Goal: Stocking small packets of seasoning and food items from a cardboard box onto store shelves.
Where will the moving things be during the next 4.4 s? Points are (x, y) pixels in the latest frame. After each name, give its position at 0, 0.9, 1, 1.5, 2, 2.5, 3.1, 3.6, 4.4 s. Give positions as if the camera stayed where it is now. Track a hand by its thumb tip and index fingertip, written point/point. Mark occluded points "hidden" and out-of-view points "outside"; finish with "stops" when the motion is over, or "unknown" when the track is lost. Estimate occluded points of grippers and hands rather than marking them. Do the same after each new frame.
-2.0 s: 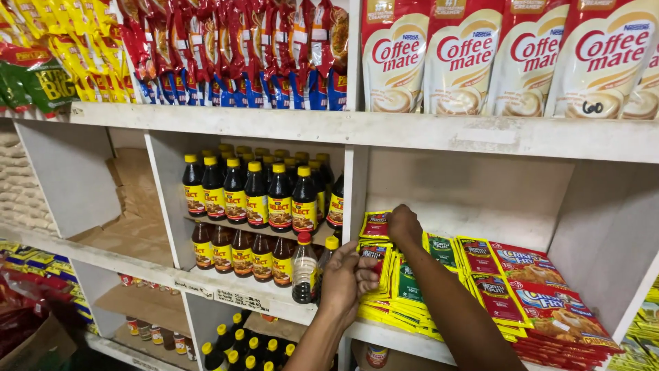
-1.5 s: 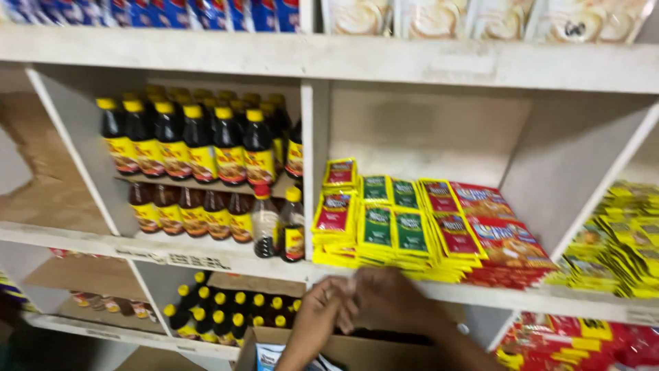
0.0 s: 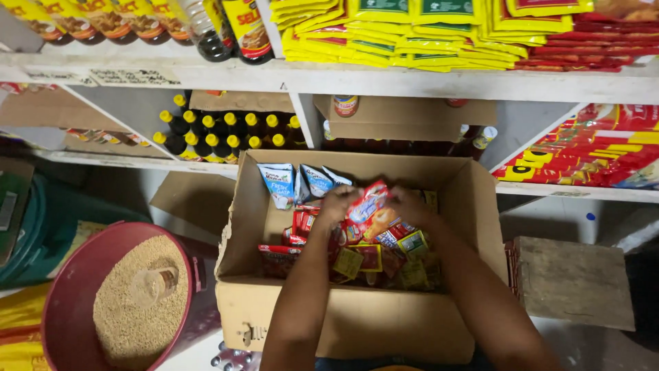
red Crispy Fry packet: (372, 210) (389, 181) (385, 185) (386, 185) (399, 174) (403, 184) (437, 149) (516, 45) outside
left hand: (364, 194)/(362, 195) (353, 172)/(378, 182) (350, 172)/(390, 176) (344, 173)/(369, 163) (387, 187)/(393, 177) (395, 205)/(397, 196) (423, 191)/(413, 167) (523, 97)/(513, 67) outside
right hand: (382, 202)/(387, 202) (369, 193)/(379, 164) (361, 200)/(368, 167) (344, 220)/(355, 176) (386, 183)/(392, 154) (435, 170)/(420, 173) (498, 182)/(492, 172) (656, 81)/(629, 82) outside

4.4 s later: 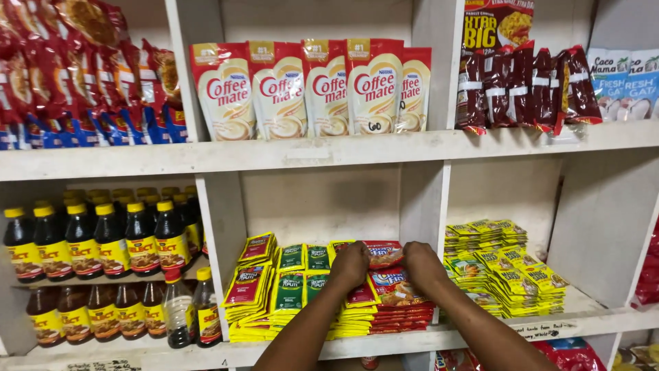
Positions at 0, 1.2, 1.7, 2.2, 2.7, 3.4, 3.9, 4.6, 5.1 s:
red Crispy Fry packet: (383, 255) (380, 251) (384, 262) (385, 264) (382, 261) (387, 269) hidden hidden hidden
left hand: (367, 255)/(366, 255) (367, 246)/(366, 249) (369, 261)/(370, 258) (370, 272)/(373, 263) (369, 250)/(369, 237) outside outside outside outside
right hand: (407, 259)/(405, 256) (396, 259)/(394, 259) (401, 263)/(396, 260) (397, 271)/(390, 263) (389, 253)/(383, 243) outside outside outside outside

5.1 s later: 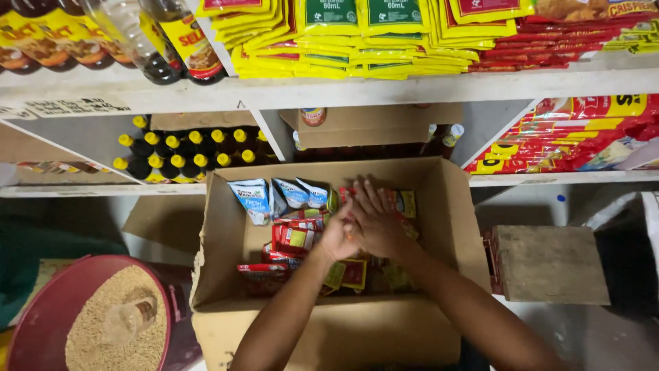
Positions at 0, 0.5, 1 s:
red Crispy Fry packet: (371, 209) (367, 210) (382, 216)
left hand: (347, 201)/(356, 207) (347, 196)/(364, 195) (364, 222)/(364, 221)
right hand: (348, 227)/(350, 195) (390, 194)/(390, 200) (411, 216)/(407, 213)

